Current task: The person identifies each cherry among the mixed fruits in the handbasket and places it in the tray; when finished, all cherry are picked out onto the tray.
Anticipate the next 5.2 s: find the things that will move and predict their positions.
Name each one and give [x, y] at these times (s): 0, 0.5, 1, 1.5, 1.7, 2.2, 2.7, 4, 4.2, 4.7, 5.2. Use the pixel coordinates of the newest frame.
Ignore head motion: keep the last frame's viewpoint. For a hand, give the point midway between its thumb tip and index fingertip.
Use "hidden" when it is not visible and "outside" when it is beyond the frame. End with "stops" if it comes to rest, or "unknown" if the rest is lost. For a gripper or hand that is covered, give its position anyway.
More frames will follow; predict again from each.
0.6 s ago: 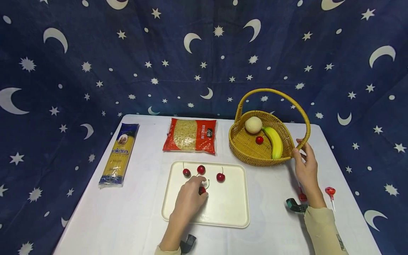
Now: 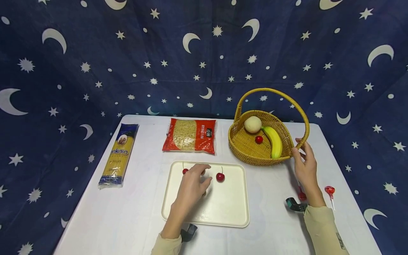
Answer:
red cherry: [258, 140] [258, 140] [258, 140] [258, 140] [258, 140] [260, 141] hidden [240, 130] [233, 132] [217, 141] [209, 155]
left hand: [212, 174] [229, 155] [246, 142] [262, 136] [264, 137] [265, 142] [261, 148] [246, 130] [238, 132] [222, 141] [214, 157]

